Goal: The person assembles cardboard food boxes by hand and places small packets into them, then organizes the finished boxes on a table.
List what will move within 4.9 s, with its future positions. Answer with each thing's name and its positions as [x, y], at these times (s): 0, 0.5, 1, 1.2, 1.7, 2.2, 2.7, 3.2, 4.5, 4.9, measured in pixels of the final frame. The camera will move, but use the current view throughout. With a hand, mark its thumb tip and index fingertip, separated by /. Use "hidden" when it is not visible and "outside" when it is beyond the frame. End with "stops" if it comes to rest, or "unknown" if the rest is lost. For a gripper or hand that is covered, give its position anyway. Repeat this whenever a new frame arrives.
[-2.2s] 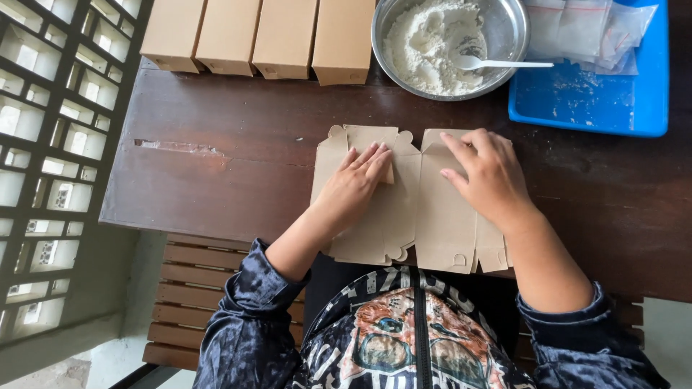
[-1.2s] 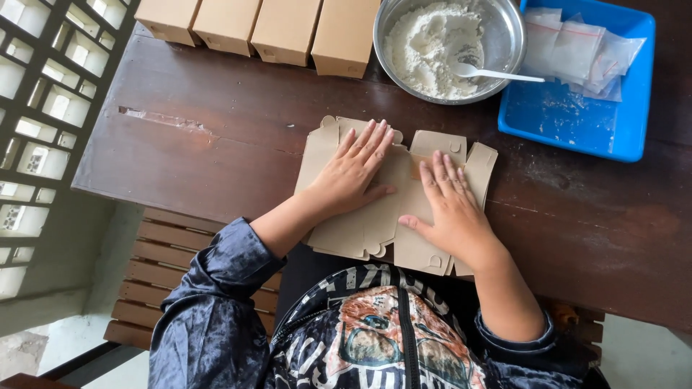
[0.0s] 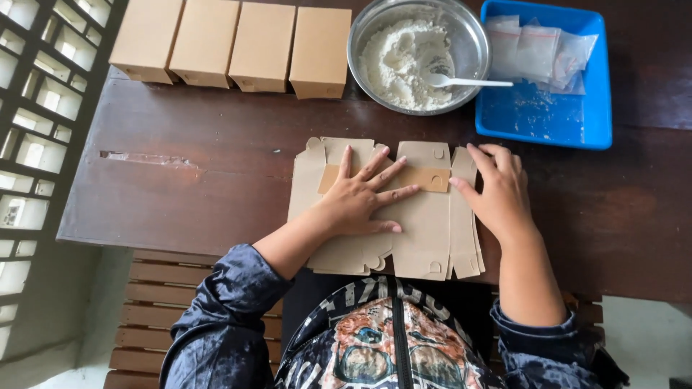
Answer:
right hand: [455, 183]/[469, 150] [456, 183]/[480, 136] [460, 182]/[479, 136] [462, 182]/[477, 143] [451, 200]/[460, 181] [408, 221]/[440, 174] [402, 219]/[436, 173] [378, 218]/[401, 162] [342, 227]/[368, 170] [329, 222]/[334, 176]

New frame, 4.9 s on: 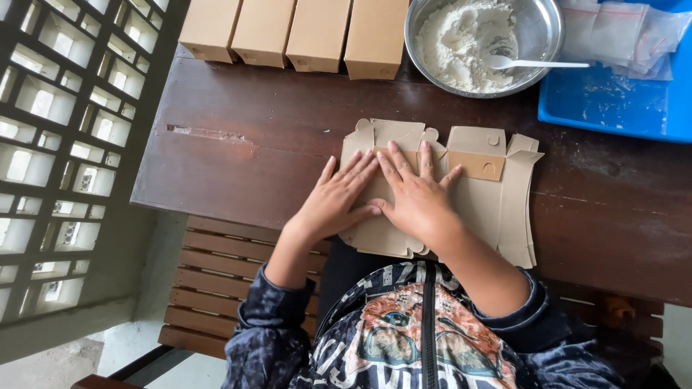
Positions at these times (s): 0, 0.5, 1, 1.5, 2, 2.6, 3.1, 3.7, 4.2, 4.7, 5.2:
flat brown cardboard box blank: [434, 201] [435, 201] [437, 202] [437, 203] [457, 205] stops
left hand: [382, 217]/[377, 158] [368, 159]/[369, 112] [386, 188]/[380, 142] [411, 214]/[401, 143] [437, 221]/[443, 151] [441, 213]/[440, 155] [454, 206]/[470, 160] [465, 205]/[478, 164] [469, 206]/[482, 169] [460, 205]/[479, 178] [453, 205]/[469, 158]
right hand: [375, 203]/[382, 157] [366, 200]/[368, 162] [370, 199]/[377, 155] [387, 214]/[400, 159] [428, 216]/[447, 161] [430, 218]/[451, 161] [445, 215]/[478, 158] [463, 207]/[485, 163] [459, 209]/[504, 163] [458, 200]/[503, 155] [443, 202]/[471, 151]

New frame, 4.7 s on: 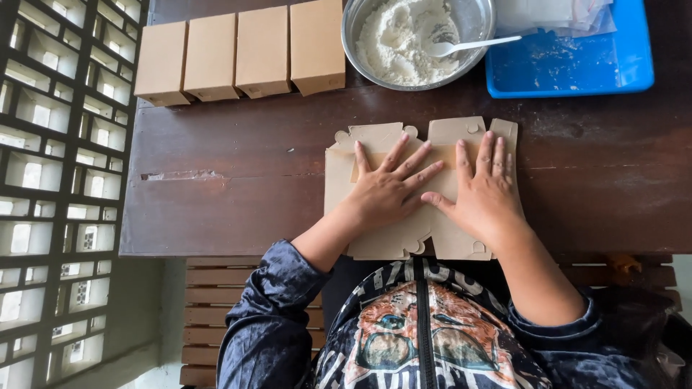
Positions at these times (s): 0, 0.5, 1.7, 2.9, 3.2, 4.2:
flat brown cardboard box blank: [423, 198] [424, 200] [424, 200] [430, 196] [429, 199] [399, 157]
left hand: [429, 198]/[442, 167] [422, 200]/[427, 151] [424, 198]/[427, 153] [368, 199]/[344, 157] [365, 196]/[326, 150] [270, 230]/[285, 155]
right hand: [424, 193]/[461, 140] [411, 199]/[428, 143] [412, 196]/[436, 141] [460, 149]/[484, 128] [468, 157]/[461, 133] [457, 139]/[453, 111]

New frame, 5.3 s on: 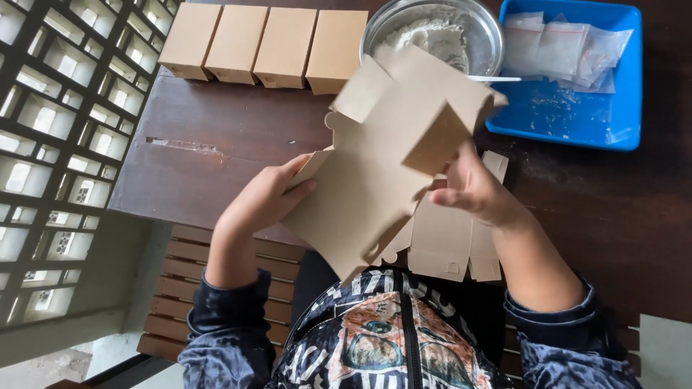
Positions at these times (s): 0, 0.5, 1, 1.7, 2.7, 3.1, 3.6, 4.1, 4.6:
flat brown cardboard box blank: [387, 157] [388, 187] [406, 206] [406, 223] [404, 229] [402, 231] [400, 231] [395, 226] [397, 232]
left hand: [313, 187]/[321, 156] [321, 158]/[343, 151] [360, 170]/[381, 163] [401, 215]/[392, 170] [399, 242]/[404, 183] [401, 234]/[399, 184] [401, 230]/[395, 184] [397, 225]/[393, 182] [396, 226]/[392, 182]
right hand: [423, 194]/[434, 115] [459, 183]/[457, 119] [468, 162]/[463, 148] [448, 218]/[442, 194] [402, 238]/[419, 185] [410, 237]/[438, 185] [398, 235]/[424, 179] [407, 230]/[404, 181] [392, 352]/[382, 337]

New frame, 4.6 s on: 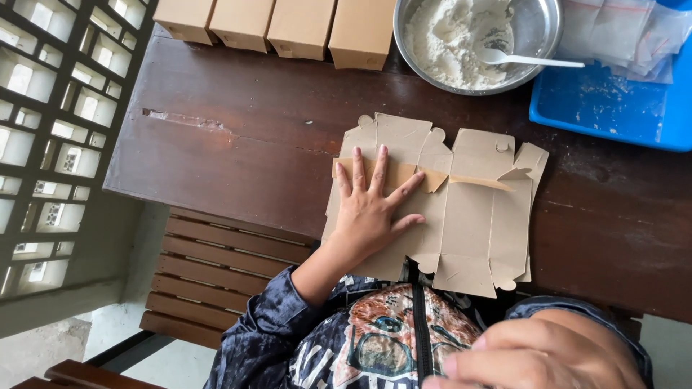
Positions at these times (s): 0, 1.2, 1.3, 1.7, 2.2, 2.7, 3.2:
left hand: [425, 220]/[424, 171] [427, 218]/[426, 171] [428, 218]/[426, 171] [429, 218]/[429, 171] [431, 217]/[442, 181] [419, 214]/[410, 161] [429, 220]/[432, 172]
right hand: outside/[448, 373] [481, 187]/[487, 183] [477, 194]/[491, 186] [477, 197]/[513, 150] [426, 232]/[457, 177] [425, 230]/[463, 174] [423, 228]/[442, 174]

